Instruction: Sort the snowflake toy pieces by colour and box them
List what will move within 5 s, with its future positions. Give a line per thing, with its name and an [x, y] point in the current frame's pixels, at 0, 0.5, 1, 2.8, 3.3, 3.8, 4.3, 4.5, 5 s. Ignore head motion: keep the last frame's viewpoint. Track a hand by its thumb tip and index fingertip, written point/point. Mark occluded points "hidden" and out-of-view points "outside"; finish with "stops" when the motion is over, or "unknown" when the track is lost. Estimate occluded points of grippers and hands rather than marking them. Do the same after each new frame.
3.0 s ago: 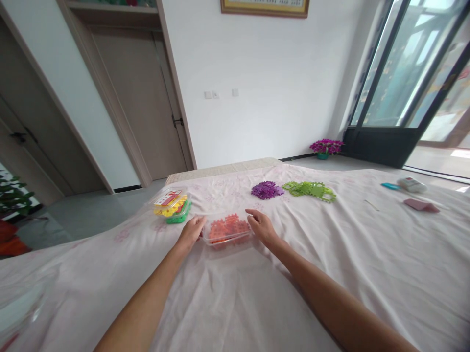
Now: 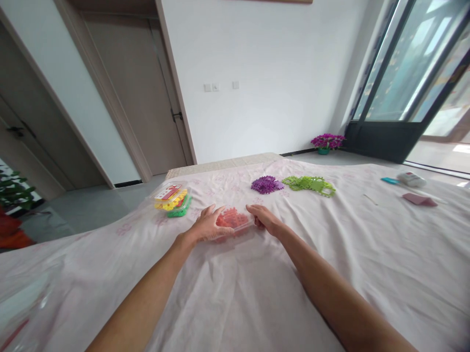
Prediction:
clear box of orange snowflake pieces: [231, 223] [231, 223] [222, 217] [206, 203] stops
clear plastic box: [21, 315] [21, 315] [21, 315] hidden hidden [61, 277] [233, 261] [233, 254] [234, 249]
clear lid with label: [21, 304] [21, 304] [21, 304] hidden hidden [60, 258] [236, 251] [235, 244] [252, 234]
left hand: [233, 232]/[225, 207] [233, 233]/[226, 207] [224, 229]/[216, 206] [47, 295]/[36, 283] unknown
right hand: [247, 206]/[249, 214] [247, 217]/[245, 207] [253, 210]/[249, 207] [248, 214]/[247, 212] [248, 214]/[247, 212] [248, 214]/[247, 212] [263, 232]/[249, 226] [265, 231]/[250, 227] [276, 219]/[274, 224]

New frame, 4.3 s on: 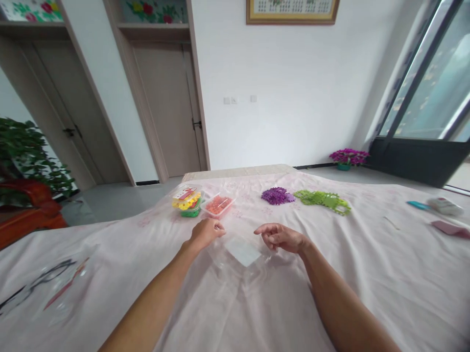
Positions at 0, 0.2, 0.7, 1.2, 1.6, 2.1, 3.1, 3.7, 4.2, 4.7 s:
clear plastic box: [239, 260] [240, 254] [242, 251] [238, 244] [235, 237] [236, 233] [235, 232] [235, 232] [232, 237] [225, 242]
clear lid with label: [242, 251] [243, 246] [259, 240] [274, 201] [273, 195] [287, 178] [276, 189] [269, 196] [285, 200] [281, 217]
pile of purple snowflake pieces: [278, 196] [278, 196] [278, 196] [278, 196] [278, 196] [278, 196] [274, 204] [272, 212] [278, 229] [276, 234]
left hand: [223, 233]/[222, 232] [224, 229]/[223, 229] [227, 231]/[228, 229] [223, 232]/[226, 228] [219, 228]/[219, 225] [219, 227]/[219, 225] [220, 227]/[220, 225] [220, 227]/[219, 225] [219, 228]/[219, 225] [212, 227]/[210, 222]
right hand: [269, 240]/[256, 233] [271, 239]/[258, 234] [283, 229]/[282, 235] [284, 210]/[287, 208] [285, 208]/[277, 201] [299, 183]/[292, 177] unknown

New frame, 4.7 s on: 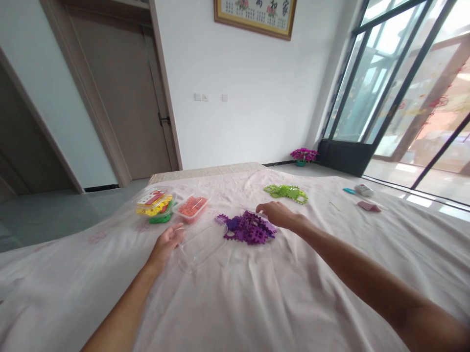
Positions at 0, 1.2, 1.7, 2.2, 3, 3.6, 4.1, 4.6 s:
pile of purple snowflake pieces: [251, 228] [243, 234] stops
dark purple square frame piece: hidden hidden [251, 217] [230, 207] [193, 247] stops
left hand: [187, 230]/[184, 225] [196, 247]/[184, 224] [198, 250]/[188, 225] [200, 253]/[191, 227] [197, 253]/[192, 233] [197, 256]/[193, 234] [199, 253]/[193, 230] [199, 253]/[191, 228]
right hand: [272, 215]/[257, 213] [253, 210]/[250, 209] [256, 216]/[252, 215] [236, 208]/[234, 207] [238, 221]/[234, 218] [231, 230]/[229, 223] [204, 235]/[197, 232] [202, 244]/[197, 240]

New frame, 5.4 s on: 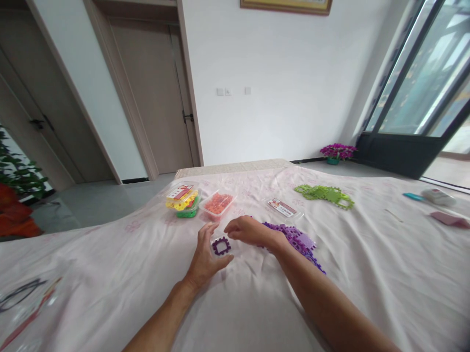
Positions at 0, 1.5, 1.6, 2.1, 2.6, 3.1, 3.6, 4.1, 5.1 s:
light purple snowflake piece: [248, 221] [248, 221] [248, 221] [246, 222] [254, 216] [252, 211] [225, 239] [219, 244] [219, 244]
right hand: [232, 235]/[224, 235] [245, 220]/[239, 211] [252, 215]/[244, 209] [255, 225]/[245, 219] [257, 215]/[254, 212] [254, 217]/[254, 208] [233, 244]/[221, 234] [257, 215]/[250, 209] [248, 230]/[234, 218]

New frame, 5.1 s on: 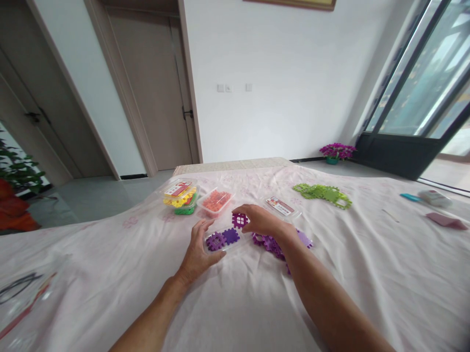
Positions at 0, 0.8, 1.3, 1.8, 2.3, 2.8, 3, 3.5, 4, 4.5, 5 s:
purple window-pattern piece: [240, 220] [232, 236] [232, 236] [232, 236] hidden hidden hidden hidden hidden hidden hidden
purple snowflake piece: hidden hidden [271, 226] [264, 212] [234, 233] stops
solid purple square piece: hidden hidden hidden [260, 227] [260, 227] [260, 227] [258, 227] [251, 210] [216, 240] stops
purple ring snowflake piece: hidden hidden hidden hidden hidden hidden hidden hidden hidden [256, 227] [254, 212]
left hand: [223, 250]/[213, 222] [222, 250]/[214, 223] [221, 250]/[214, 223] [222, 250]/[214, 224] [223, 250]/[214, 223] [222, 250]/[214, 224] [222, 250]/[214, 224] [223, 249]/[214, 223] [223, 250]/[213, 222] [222, 251]/[220, 243] [222, 251]/[220, 242]
right hand: [245, 228]/[232, 215] [272, 226]/[262, 214] [279, 231]/[268, 224] [270, 208]/[267, 208] [241, 216]/[237, 212] [268, 236]/[258, 220] [265, 238]/[257, 224] [252, 216]/[247, 204] [222, 245]/[218, 228] [262, 228]/[256, 215] [256, 221]/[251, 207]

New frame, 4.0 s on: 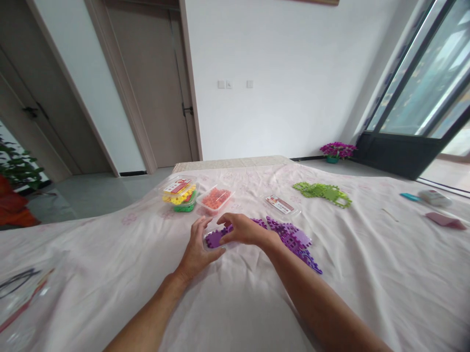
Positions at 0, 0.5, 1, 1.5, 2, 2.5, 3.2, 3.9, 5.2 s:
purple ring snowflake piece: hidden [255, 225] [254, 210] [242, 210] [232, 231] stops
purple square frame piece: [259, 236] [259, 236] [259, 236] [259, 236] [259, 236] [259, 236] [261, 241] [262, 245] [260, 255]
left hand: [222, 247]/[212, 219] [222, 248]/[219, 240] [221, 249]/[220, 240] [222, 249]/[220, 236] [221, 248]/[220, 235] [222, 247]/[219, 233] stops
right hand: [221, 243]/[217, 225] [262, 227]/[256, 213] [256, 219]/[250, 205] [243, 214]/[238, 202] [243, 223]/[229, 226] [256, 213]/[243, 211] [265, 240]/[257, 232] [266, 226]/[257, 224] [260, 232]/[252, 219]

